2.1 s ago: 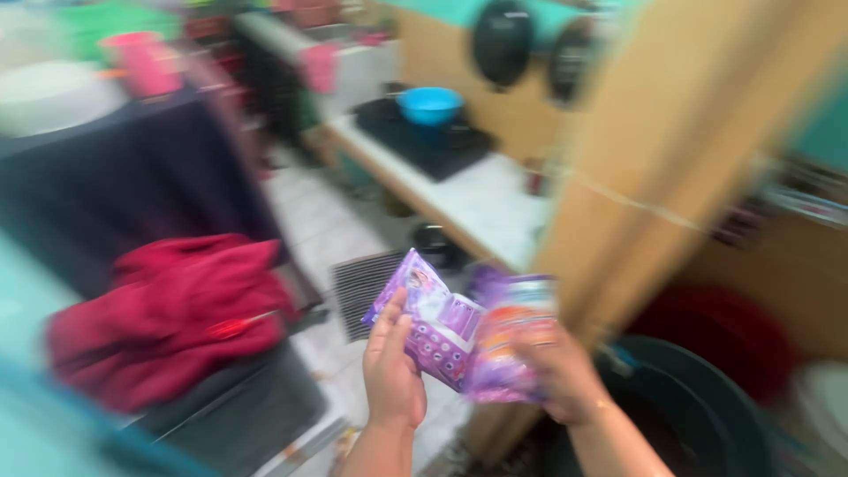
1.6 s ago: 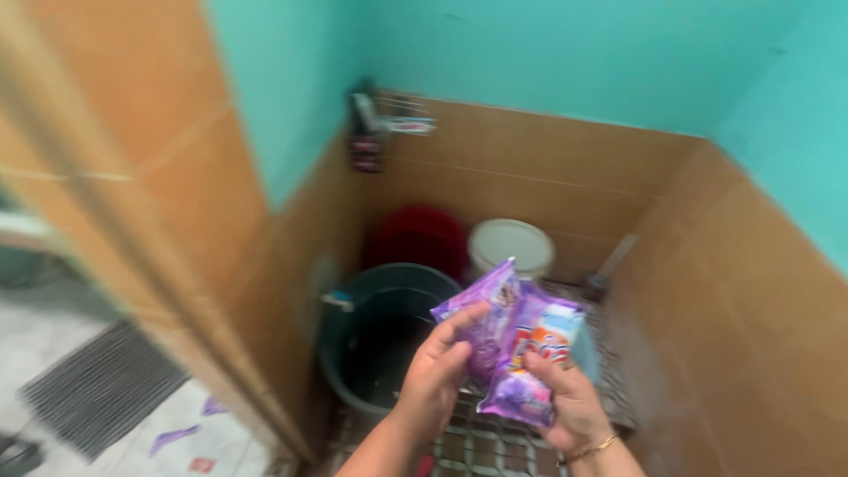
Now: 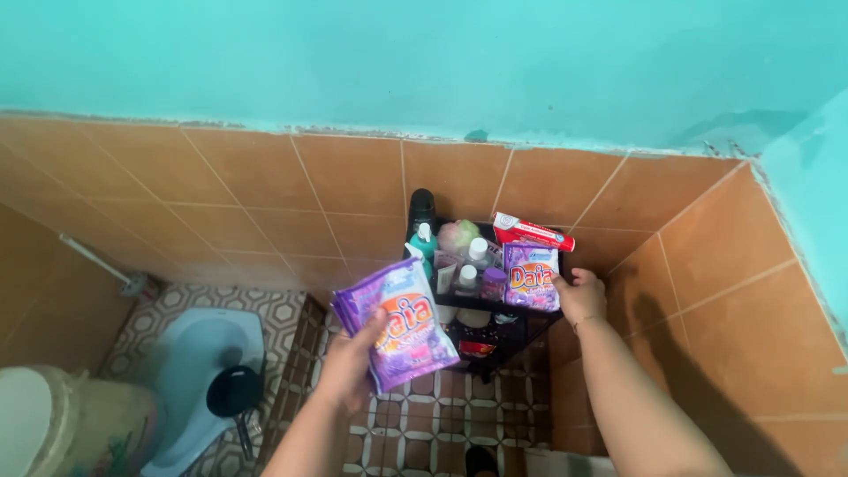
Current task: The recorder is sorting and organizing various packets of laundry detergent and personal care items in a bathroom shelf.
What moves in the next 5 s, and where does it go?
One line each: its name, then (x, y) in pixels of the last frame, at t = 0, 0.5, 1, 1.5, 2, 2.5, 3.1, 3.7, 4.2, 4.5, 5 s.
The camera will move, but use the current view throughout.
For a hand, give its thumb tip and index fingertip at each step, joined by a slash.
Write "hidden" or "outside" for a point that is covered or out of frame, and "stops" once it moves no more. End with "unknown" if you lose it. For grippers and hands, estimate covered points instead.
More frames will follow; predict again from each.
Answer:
bunch of purple Daia detergent packets: (398, 322) (438, 320) (457, 351) (420, 346) (426, 335) (502, 351) (557, 313) (516, 340) (501, 333) (500, 332) (512, 331)
single purple Daia detergent packet: (531, 277) (540, 265) (563, 288) hidden hidden hidden hidden hidden hidden hidden hidden
left hand: (382, 314)/(393, 313) (414, 320)/(418, 319) (439, 331)/(447, 335) (401, 333)/(413, 337) (396, 325)/(409, 324) (477, 324)/(477, 321) (519, 376)/(514, 366) (489, 377)/(470, 350) (505, 352)/(496, 334) (507, 348)/(499, 330) (493, 334)/(486, 327)
right hand: (550, 278)/(571, 271) (552, 267)/(558, 265) (579, 298)/(588, 294) (517, 318)/(527, 294) (550, 284)/(549, 283) (496, 383)/(484, 345) (560, 328)/(550, 310) (503, 346)/(516, 332) (507, 342)/(513, 334) (513, 331)/(512, 330) (504, 359)/(531, 337)

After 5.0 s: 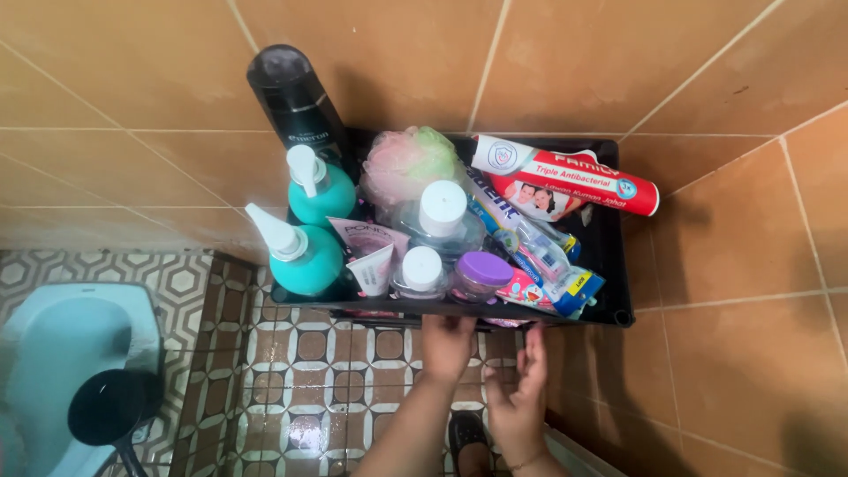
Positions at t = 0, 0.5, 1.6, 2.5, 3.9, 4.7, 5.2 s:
bunch of purple Daia detergent packets: (504, 322) (511, 313) (500, 409) hidden hidden hidden hidden
left hand: (473, 314)/(462, 303) (474, 305)/(469, 302) (309, 453)/(308, 435) unknown
right hand: (491, 365)/(536, 329) (499, 353)/(503, 316) outside/(383, 476) unknown

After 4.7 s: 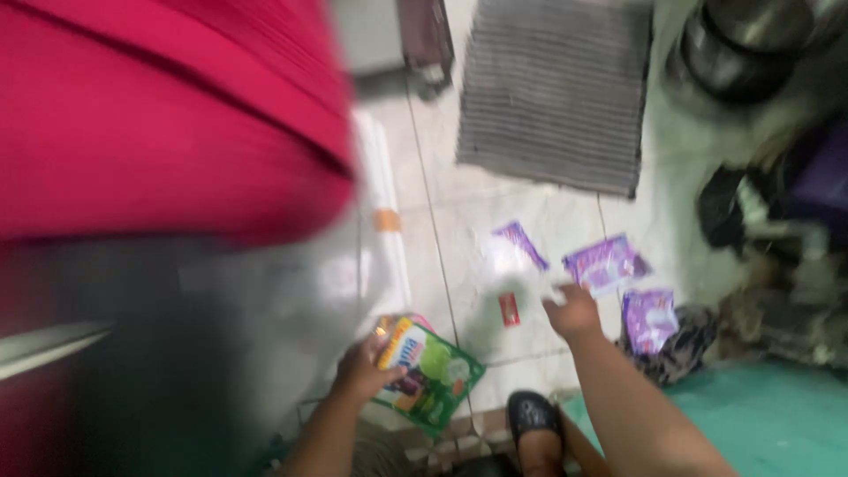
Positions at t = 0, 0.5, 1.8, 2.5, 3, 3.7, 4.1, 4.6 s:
green Mama soap pouch bundled with wrappers: (427, 374) (417, 378) (471, 293) (472, 271) (464, 263) (462, 251) (485, 255) (714, 467)
torn purple wrapper strip: (522, 242) (533, 237) (635, 249) hidden hidden hidden hidden hidden
empty purple detergent wrapper: (603, 265) (603, 265) (596, 259) (474, 279) (470, 269) (464, 287) hidden hidden
empty purple detergent wrapper: (649, 319) (649, 319) (649, 319) (649, 319) (629, 270) (467, 246) (492, 247) outside
left hand: (404, 368)/(383, 339) (400, 353)/(377, 329) (437, 311)/(427, 298) (434, 293)/(426, 279) (431, 288)/(419, 273) (426, 284)/(417, 271) (442, 281)/(434, 263) outside/(609, 459)
right hand: (544, 295)/(555, 283) (526, 268)/(541, 256) (602, 273)/(613, 267) (599, 268)/(618, 265) (612, 278)/(616, 268) (493, 304)/(505, 300) (511, 322)/(518, 321) (671, 448)/(646, 418)

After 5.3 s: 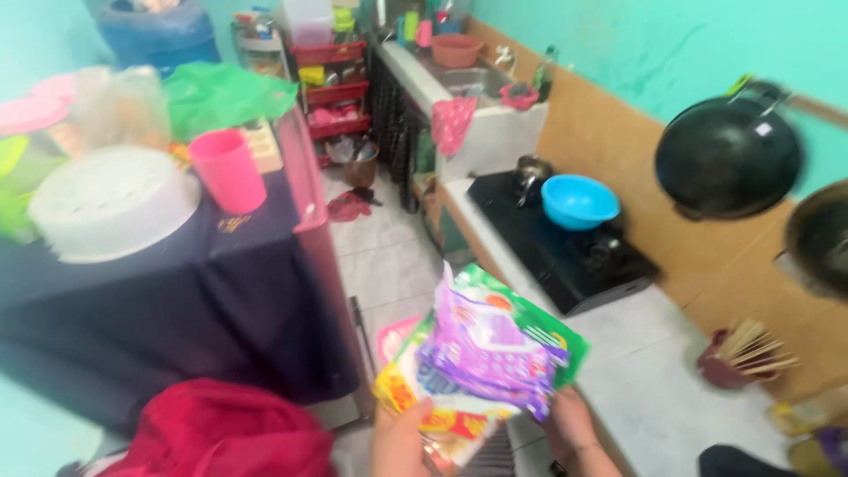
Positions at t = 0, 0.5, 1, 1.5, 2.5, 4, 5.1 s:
green Mama soap pouch bundled with wrappers: (474, 364) (498, 230) (502, 103) (454, 58) (353, 4) (353, 104) hidden
empty purple detergent wrapper: (488, 342) (508, 201) (506, 79) (458, 39) outside (353, 104) hidden
small red sachet: hidden (519, 292) (542, 173) (482, 104) hidden hidden hidden
left hand: (431, 404)/(413, 373) (457, 243)/(445, 232) (469, 102)/(462, 99) (435, 57)/(427, 56) (343, 7)/(338, 8) (340, 105)/(334, 108) (419, 4)/(423, 8)
right hand: (544, 386)/(537, 374) (536, 278)/(541, 282) (552, 165)/(555, 164) (491, 96)/(492, 97) (393, 16)/(393, 25) (370, 95)/(379, 101) (417, 18)/(418, 19)

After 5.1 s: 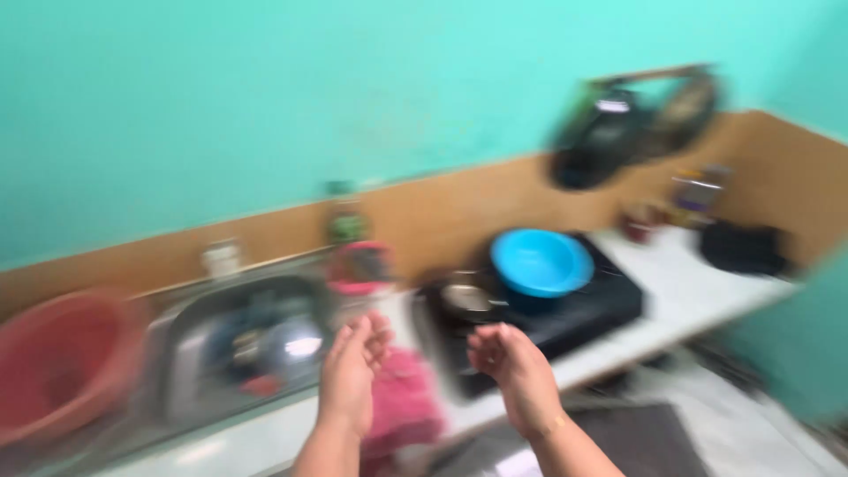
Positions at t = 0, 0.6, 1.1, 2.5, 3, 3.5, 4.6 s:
left hand: (365, 321)/(379, 316) outside outside outside outside outside outside
right hand: (508, 328)/(486, 330) outside outside outside outside outside outside

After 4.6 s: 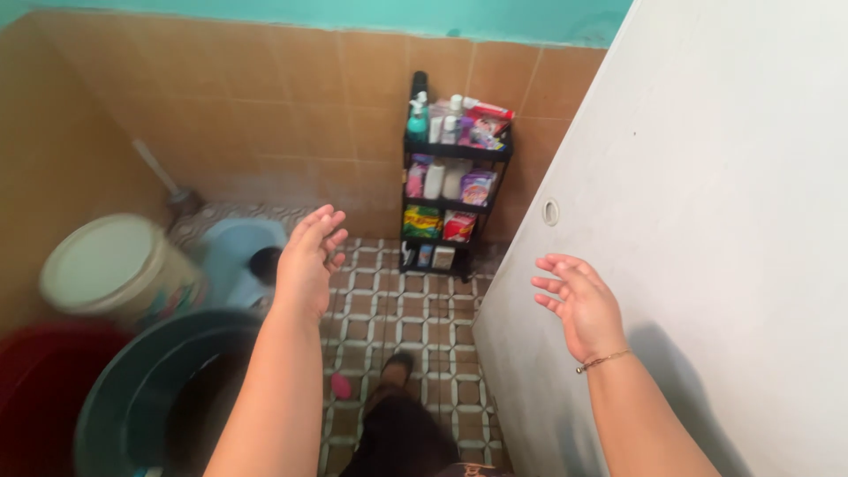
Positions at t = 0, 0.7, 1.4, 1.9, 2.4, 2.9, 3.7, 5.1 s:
black tiered toiletry rack: (450, 189) (450, 189) (460, 191) (461, 209) (496, 224) (526, 251) (537, 240) (544, 234)
left hand: (325, 221)/(329, 210) (372, 98)/(377, 102) (408, 133)/(409, 141) (413, 140)/(415, 135) (454, 140)/(458, 138) (507, 142)/(510, 145) (548, 139)/(553, 143) (526, 138)/(526, 146)
right hand: (563, 266)/(550, 259) (512, 131)/(513, 132) (517, 137)/(523, 146) (516, 167)/(516, 173) (540, 191)/(542, 196) (550, 235)/(548, 243) (553, 211)/(555, 217) (551, 202)/(554, 210)

